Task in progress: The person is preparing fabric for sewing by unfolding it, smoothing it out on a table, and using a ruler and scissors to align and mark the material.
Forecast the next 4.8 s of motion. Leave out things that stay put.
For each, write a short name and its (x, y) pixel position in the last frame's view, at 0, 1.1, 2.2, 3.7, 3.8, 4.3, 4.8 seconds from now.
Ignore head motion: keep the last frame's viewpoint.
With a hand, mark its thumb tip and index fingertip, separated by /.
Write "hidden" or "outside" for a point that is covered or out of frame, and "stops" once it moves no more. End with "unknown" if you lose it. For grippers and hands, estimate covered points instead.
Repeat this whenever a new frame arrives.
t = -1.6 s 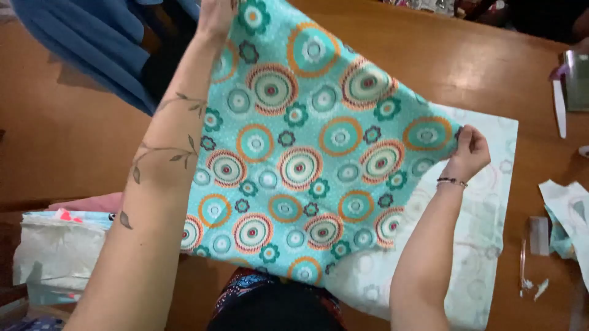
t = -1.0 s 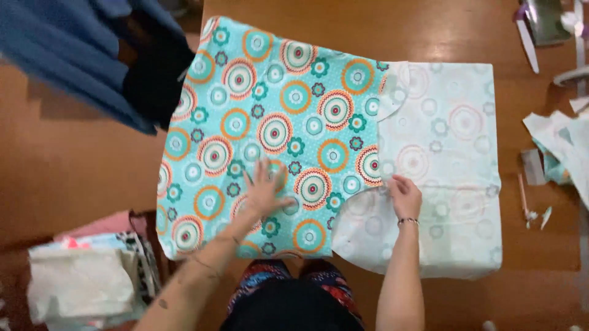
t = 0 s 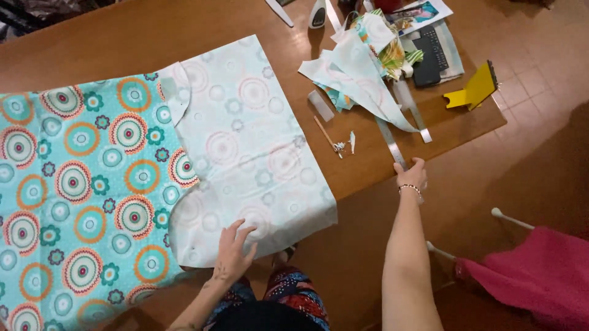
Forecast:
steel ruler: (408, 101) (408, 101) (424, 179) (80, 225) (79, 224) (57, 229) (72, 229)
left hand: (256, 244)/(255, 229) (266, 240)/(268, 228) (278, 239)/(280, 228) outside outside outside outside
right hand: (396, 164)/(413, 161) (415, 149)/(428, 148) (415, 259)/(426, 249) (140, 222)/(141, 205) (159, 215)/(164, 198) (173, 221)/(176, 214) (175, 218)/(187, 217)

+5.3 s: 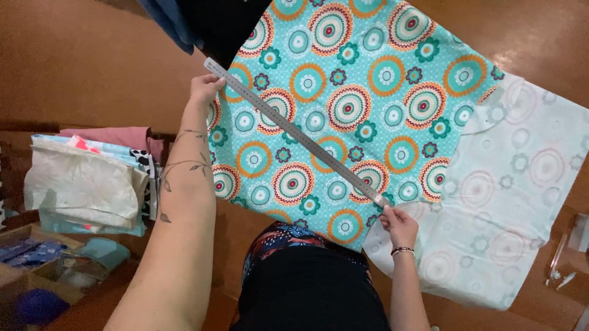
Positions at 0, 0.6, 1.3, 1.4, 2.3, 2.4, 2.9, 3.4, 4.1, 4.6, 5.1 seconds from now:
turquoise patterned fabric piece: (341, 120) (341, 120) (341, 120) (328, 125) (330, 138) (331, 140) (325, 135) (326, 134) (351, 151) (348, 166) (364, 88)
steel ruler: (296, 132) (356, 134) (537, 186) (536, 185) (541, 184) stops
left hand: (228, 77)/(222, 77) (301, 89)/(305, 79) (197, 175)/(178, 183) (203, 186)/(199, 194) (230, 223)/(232, 213) (235, 226)/(239, 216) (240, 227)/(238, 223) (233, 230)/(213, 226) (235, 150)/(233, 144) (368, 201)/(364, 187) (308, 100)/(288, 73)
right hand: (385, 206)/(387, 211) (439, 228)/(434, 229) (448, 249)/(453, 257) (427, 241)/(448, 251) (347, 235)/(359, 233) (346, 232)/(367, 223) (363, 237)/(381, 224) (377, 214)/(377, 205) (531, 252)/(528, 250) (547, 178)/(535, 161) (545, 0)/outside

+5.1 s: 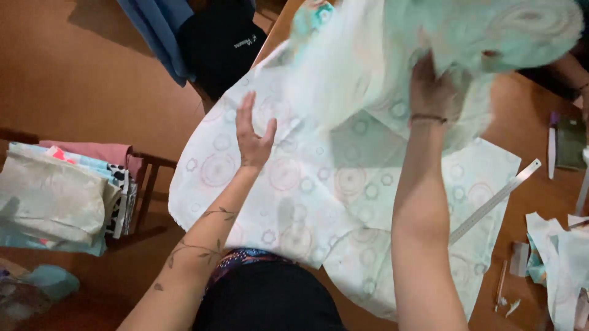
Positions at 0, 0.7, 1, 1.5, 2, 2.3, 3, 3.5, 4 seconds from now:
turquoise patterned fabric piece: (331, 129) (339, 130) (323, 136) (327, 136) (335, 126) (345, 125) (265, 161) (191, 236) (160, 258)
left hand: (273, 121)/(258, 98) (265, 204)/(250, 161) (235, 234)/(237, 195) (269, 122)/(265, 122) (255, 46)/(260, 64) (282, 43)/(281, 43) (104, 180)/(99, 184) outside outside
right hand: (448, 68)/(438, 54) (437, 81)/(434, 79) (356, 186)/(359, 187) (399, 127)/(418, 124) (411, 127)/(427, 131) (410, 143)/(434, 143) (394, 239)/(409, 232) (333, 286)/(338, 291) (253, 285)/(259, 293)

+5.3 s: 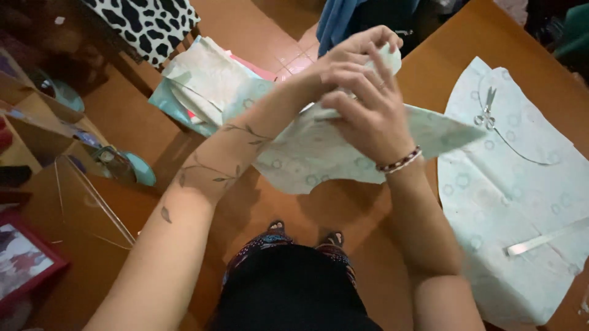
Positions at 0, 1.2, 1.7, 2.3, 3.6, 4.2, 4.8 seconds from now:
turquoise patterned fabric piece: (341, 143) (410, 191) (417, 173) (443, 169) (309, 100) (286, 130) (276, 133)
left hand: (386, 63)/(394, 54) (265, 149)/(255, 143) (341, 173)/(333, 169) (359, 174)/(377, 136) (243, 81)/(256, 83) (285, 134)/(280, 121) (281, 122)/(274, 105)
right hand: (328, 93)/(326, 104) (565, 159)/(565, 157) (560, 146)/(559, 142) (569, 132)/(575, 116) (355, 57)/(362, 62) (311, 92)/(299, 61) (299, 93)/(304, 56)

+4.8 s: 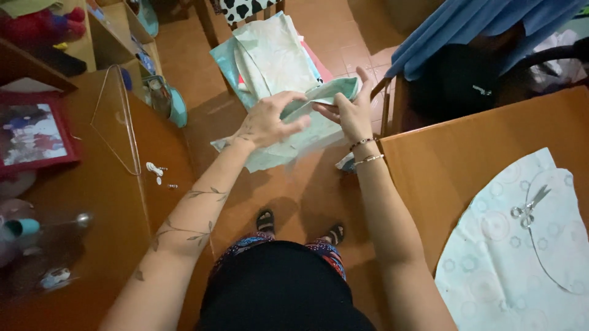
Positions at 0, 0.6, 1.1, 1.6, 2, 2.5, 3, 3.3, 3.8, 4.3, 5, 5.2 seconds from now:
turquoise patterned fabric piece: (299, 129) (287, 120) (284, 84) (312, 95) (336, 190) (438, 181) outside outside (497, 215) (507, 215) (516, 192) (517, 165)
left hand: (307, 120)/(309, 101) (302, 101)/(300, 96) unknown
right hand: (339, 101)/(361, 67) (333, 104)/(344, 106) (327, 170)/(323, 161) (341, 176)/(341, 174) (368, 166)/(372, 161) (490, 181)/(505, 176) outside outside (489, 311)/(494, 318) (504, 287)/(505, 294) (515, 215)/(505, 217) (501, 219)/(493, 220)

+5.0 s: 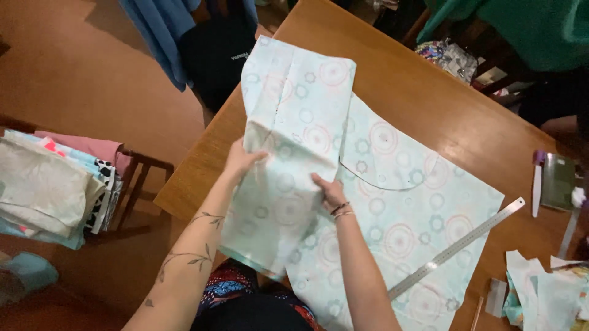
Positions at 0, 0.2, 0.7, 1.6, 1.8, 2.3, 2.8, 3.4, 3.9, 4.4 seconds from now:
turquoise patterned fabric piece: (290, 152) (265, 133) (298, 184) (299, 186) (300, 180) (245, 182) (237, 174) (234, 172) (198, 198) (95, 217)
left hand: (272, 156)/(260, 140) (302, 165)/(300, 147) (276, 240)/(282, 231) (279, 225)/(297, 204) (272, 212)/(287, 197) (176, 173)/(212, 178) (185, 183)/(188, 180) (168, 178)/(149, 164) (143, 214)/(147, 208) (75, 260)/(90, 260)
right hand: (305, 170)/(314, 167) (309, 174)/(312, 173) (411, 209)/(382, 181) (392, 222)/(399, 220) (396, 224)/(394, 222) (277, 228)/(279, 208) (295, 194)/(307, 191) (281, 198)/(302, 189) (261, 188)/(267, 179) (125, 200)/(129, 196)

